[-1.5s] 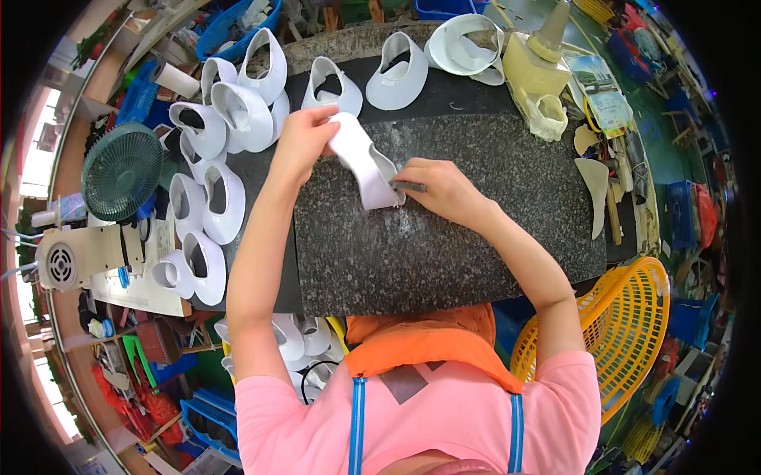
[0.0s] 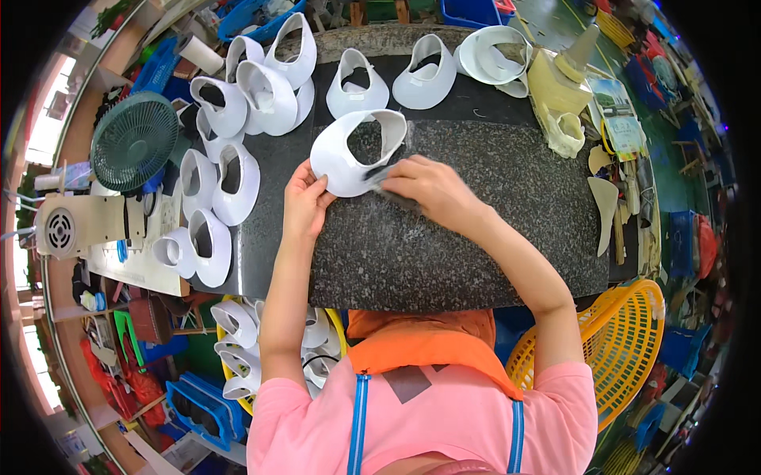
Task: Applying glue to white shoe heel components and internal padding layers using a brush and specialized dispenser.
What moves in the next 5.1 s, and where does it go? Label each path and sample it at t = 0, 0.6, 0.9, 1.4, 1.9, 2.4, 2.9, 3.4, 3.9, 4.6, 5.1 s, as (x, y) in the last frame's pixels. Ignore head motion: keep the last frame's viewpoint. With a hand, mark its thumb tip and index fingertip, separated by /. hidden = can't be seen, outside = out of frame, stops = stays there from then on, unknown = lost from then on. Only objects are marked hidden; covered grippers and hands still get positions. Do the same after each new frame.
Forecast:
dark flat glue brush: (390, 188) (434, 162) (349, 201) (368, 183) (617, 137) (581, 139) (557, 156) (422, 228) (473, 186) (519, 198) (528, 202)
white shoe upper: (354, 152) (298, 146) (308, 158) (314, 174) (311, 169) (339, 142) (335, 134) (351, 134) (337, 150) (242, 59) (239, 67)
left hand: (324, 175)/(323, 157) (266, 169)/(264, 146) (282, 186)/(282, 164) (287, 202)/(286, 186) (274, 206)/(271, 187) (293, 196)/(285, 157) (297, 195)/(279, 154) (314, 195)/(290, 158) (310, 192)/(295, 166) (239, 83)/(230, 82) (246, 87)/(221, 102)
right hand: (404, 190)/(390, 178) (429, 168)/(421, 144) (361, 203)/(344, 184) (386, 181)/(369, 164) (610, 132)/(617, 140) (586, 149)/(582, 131) (561, 159)/(561, 153) (448, 238)/(439, 211) (482, 194)/(473, 166) (520, 201)/(517, 182) (528, 206)/(527, 188)

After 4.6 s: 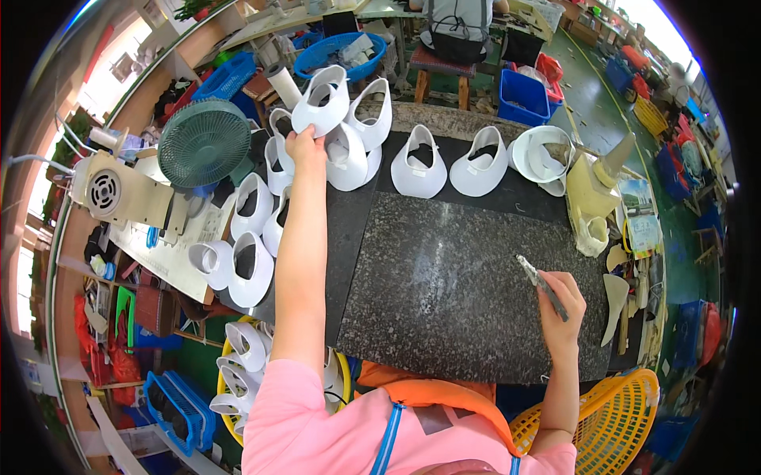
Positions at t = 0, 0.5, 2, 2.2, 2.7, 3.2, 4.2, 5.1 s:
dark flat glue brush: (542, 286) (549, 291) (530, 199) (515, 198) (542, 184) (613, 227) (439, 221) (468, 233)
white shoe upper: (479, 164) (479, 164) (486, 241) (490, 256) (489, 228) (453, 178) (441, 229) (446, 237)
left hand: (311, 124)/(302, 119) (317, 129)/(289, 135) (443, 234)/(464, 213) (480, 253)/(516, 240) (462, 262)/(483, 251) (445, 206)/(459, 198) (419, 270)/(426, 258) (421, 269)/(426, 260)
right hand: (543, 289)/(543, 273) (548, 294)/(550, 278) (540, 220)/(546, 217) (532, 221)/(538, 217) (537, 206)/(548, 199) (613, 222)/(613, 222) (445, 226)/(444, 218) (472, 235)/(463, 233)

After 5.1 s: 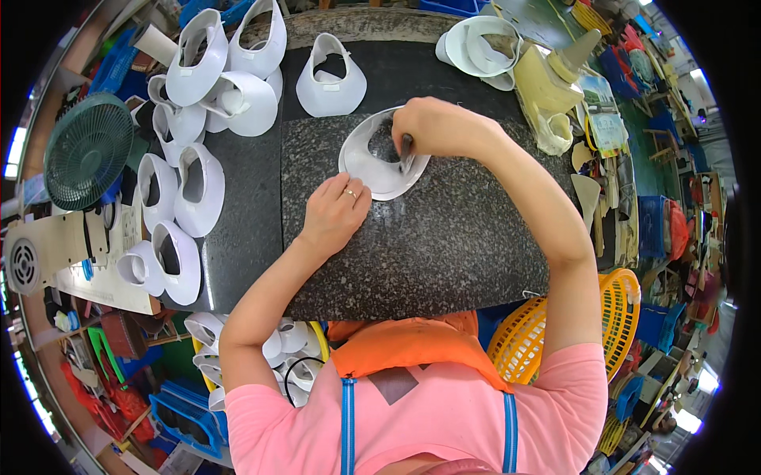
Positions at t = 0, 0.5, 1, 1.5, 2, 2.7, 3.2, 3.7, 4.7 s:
dark flat glue brush: (407, 148) (375, 144) (583, 120) (581, 140) (384, 171) (380, 118) (395, 141) (363, 191) (506, 166)
white shoe upper: (380, 156) (372, 144) (365, 134) (332, 156) (336, 158) (353, 129) (332, 149) (335, 149) (327, 36)
left hand: (360, 202)/(363, 190) (351, 191)/(358, 183) (324, 160)/(325, 154) (305, 150)/(307, 125) (317, 149)/(319, 123) (341, 78)/(353, 67) (306, 175)/(301, 155) (308, 180)/(297, 158) (310, 62)/(291, 62)
right hand: (412, 151)/(401, 149) (387, 155)/(375, 141) (576, 117)/(575, 113) (577, 146)/(582, 130) (387, 182)/(380, 169) (393, 136)/(385, 123) (407, 141)/(395, 131) (382, 199)/(361, 188) (506, 172)/(508, 155)

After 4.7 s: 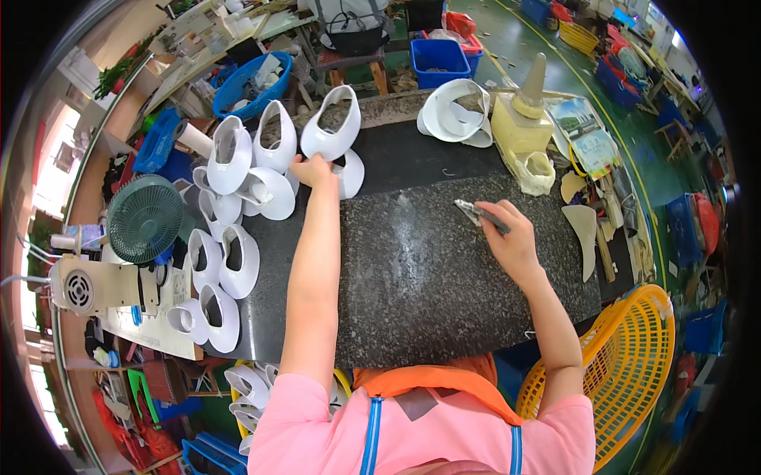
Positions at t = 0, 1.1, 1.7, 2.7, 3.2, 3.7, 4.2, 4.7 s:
dark flat glue brush: (482, 215) (551, 150) (540, 164) (455, 278) (461, 296) (452, 307) (501, 253) (545, 194)
white shoe upper: (455, 110) (386, 99) (311, 217) (448, 290) (446, 291) (446, 291) (449, 293) (450, 285)
left hand: (318, 151)/(303, 152) (347, 111)/(346, 105) (291, 252)/(284, 226) (430, 335)/(439, 322) (426, 334)/(431, 323) (427, 339)/(434, 325) (427, 335)/(433, 324) (423, 329)/(429, 319)
right hand: (483, 220)/(481, 204) (553, 153)/(554, 148) (545, 172)/(539, 156) (468, 283)/(456, 272) (479, 299)/(460, 292) (462, 302)/(453, 292) (489, 294)/(480, 293) (533, 205)/(532, 197)

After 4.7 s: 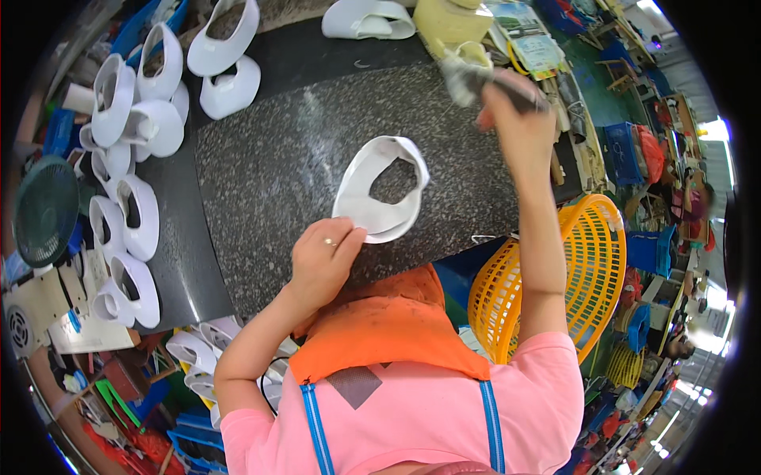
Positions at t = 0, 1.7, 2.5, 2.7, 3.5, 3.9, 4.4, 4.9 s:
dark flat glue brush: (493, 85) (395, 175) (389, 148) (474, 75) (390, 105) (394, 148) (465, 88) (379, 34)
white shoe upper: (382, 189) (352, 147) (351, 141) (341, 137) (343, 132) (335, 124) outside (302, 10)
left hand: (356, 247)/(361, 234) (335, 96)/(338, 85) (345, 91)/(353, 84) (325, 94)/(333, 78) (307, 152)/(306, 130) (293, 142)/(290, 123) (286, 23)/(274, 9) (291, 37)/(284, 27)
right hand: (479, 96)/(477, 88) (414, 187)/(397, 169) (400, 153)/(394, 147) (469, 88)/(465, 80) (393, 111)/(387, 96) (412, 159)/(399, 143) (464, 88)/(459, 77) (396, 20)/(382, 14)

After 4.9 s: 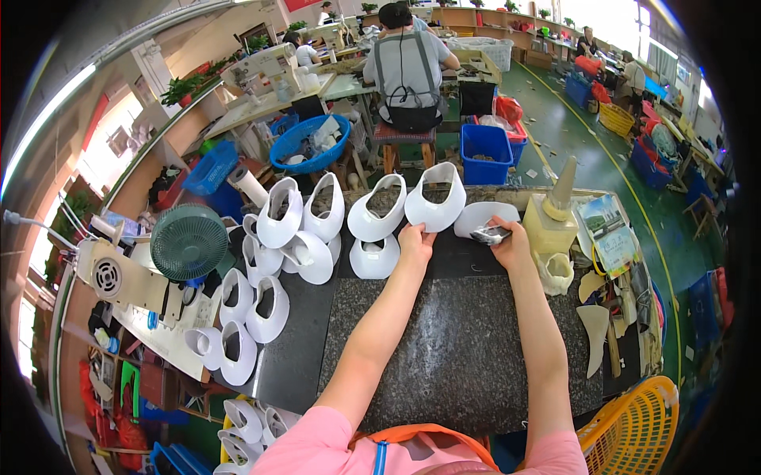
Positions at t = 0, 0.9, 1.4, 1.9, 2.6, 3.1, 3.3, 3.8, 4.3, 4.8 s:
dark flat glue brush: (490, 234) (489, 307) (470, 322) (505, 340) (560, 256) (527, 298) (459, 307) (469, 316) (454, 305) (566, 258)
white shoe upper: (435, 198) (427, 230) stops
white shoe upper: (484, 218) (469, 268) (446, 286) (433, 299) (465, 276) (464, 318) (460, 317) (459, 321) (460, 314) (465, 294)
left hand: (424, 222)/(419, 210) (472, 267)/(474, 247) (449, 285)/(446, 268) (396, 292)/(404, 281) (423, 292)/(433, 289) (433, 339)/(437, 334) (433, 341)/(438, 334) (429, 338)/(433, 336) (432, 336)/(434, 333) (428, 306)/(431, 303)
right hand: (504, 222)/(494, 214) (503, 289)/(484, 268) (470, 304)/(452, 289) (507, 320)/(486, 293) (559, 258)/(563, 256) (536, 295)/(534, 281) (467, 315)/(461, 303) (475, 324)/(468, 315) (464, 315)/(455, 299) (571, 256)/(572, 248)

